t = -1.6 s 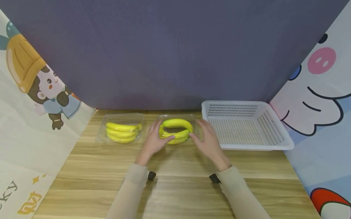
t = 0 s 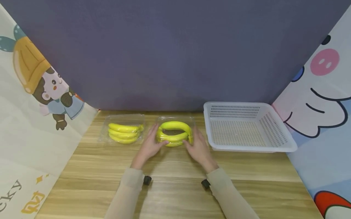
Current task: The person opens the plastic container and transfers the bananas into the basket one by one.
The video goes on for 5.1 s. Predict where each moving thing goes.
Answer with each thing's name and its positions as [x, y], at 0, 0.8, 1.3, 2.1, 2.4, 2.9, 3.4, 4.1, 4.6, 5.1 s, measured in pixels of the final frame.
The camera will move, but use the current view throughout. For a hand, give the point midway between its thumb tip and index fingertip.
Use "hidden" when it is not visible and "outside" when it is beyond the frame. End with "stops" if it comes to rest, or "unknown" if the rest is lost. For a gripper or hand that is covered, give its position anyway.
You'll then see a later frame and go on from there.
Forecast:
clear plastic clamshell container: [175, 132] [176, 137] [176, 140] [178, 144] [179, 146] [181, 149] [183, 151] [183, 154] stops
yellow banana: [178, 125] [179, 130] [180, 132] [181, 136] [183, 138] [185, 141] [187, 143] [187, 146] [185, 147] [184, 147]
right hand: [191, 133] [192, 141] [193, 143] [195, 148] [197, 151] [199, 155] [203, 158] [205, 161] [203, 163] [201, 164]

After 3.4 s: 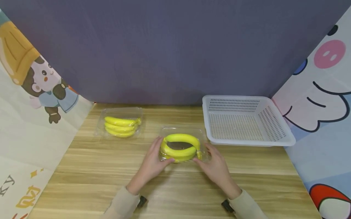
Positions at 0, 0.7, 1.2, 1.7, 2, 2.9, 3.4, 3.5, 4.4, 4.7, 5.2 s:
left hand: [170, 149] [169, 153] [165, 154] stops
right hand: [201, 153] [203, 156] [201, 158] [199, 159] [194, 160] [189, 159] [190, 159] [190, 158] [191, 158] stops

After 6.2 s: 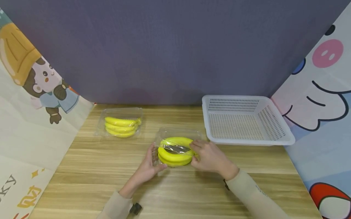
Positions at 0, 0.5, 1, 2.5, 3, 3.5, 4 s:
right hand: [193, 152] [192, 149] [193, 144] [198, 127] [204, 120] [206, 119] [209, 117]

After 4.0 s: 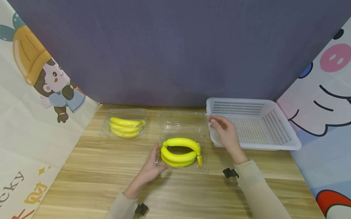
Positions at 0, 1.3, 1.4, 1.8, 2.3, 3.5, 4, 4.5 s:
right hand: [213, 119] [210, 127] [209, 128] [202, 131] [196, 133] [184, 139] [182, 141] [181, 143]

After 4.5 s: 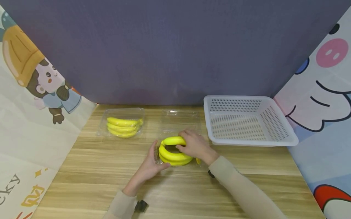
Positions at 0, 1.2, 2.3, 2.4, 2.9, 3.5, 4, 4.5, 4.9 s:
yellow banana: [183, 141] [182, 141] [182, 138] [182, 138] [182, 137] [185, 136] [187, 134] [191, 131] [194, 128]
right hand: [179, 142] [178, 142] [177, 141] [177, 140] [178, 138] [181, 137] [184, 136] [187, 133] [190, 130]

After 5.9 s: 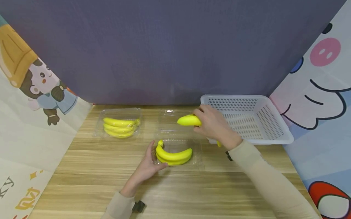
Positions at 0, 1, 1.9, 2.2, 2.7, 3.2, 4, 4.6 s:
yellow banana: [199, 120] [212, 111] [226, 108] [229, 109] [234, 111] [238, 112] [240, 117] [240, 120]
right hand: [195, 121] [210, 112] [224, 109] [228, 110] [233, 111] [237, 114] [240, 118] [241, 120]

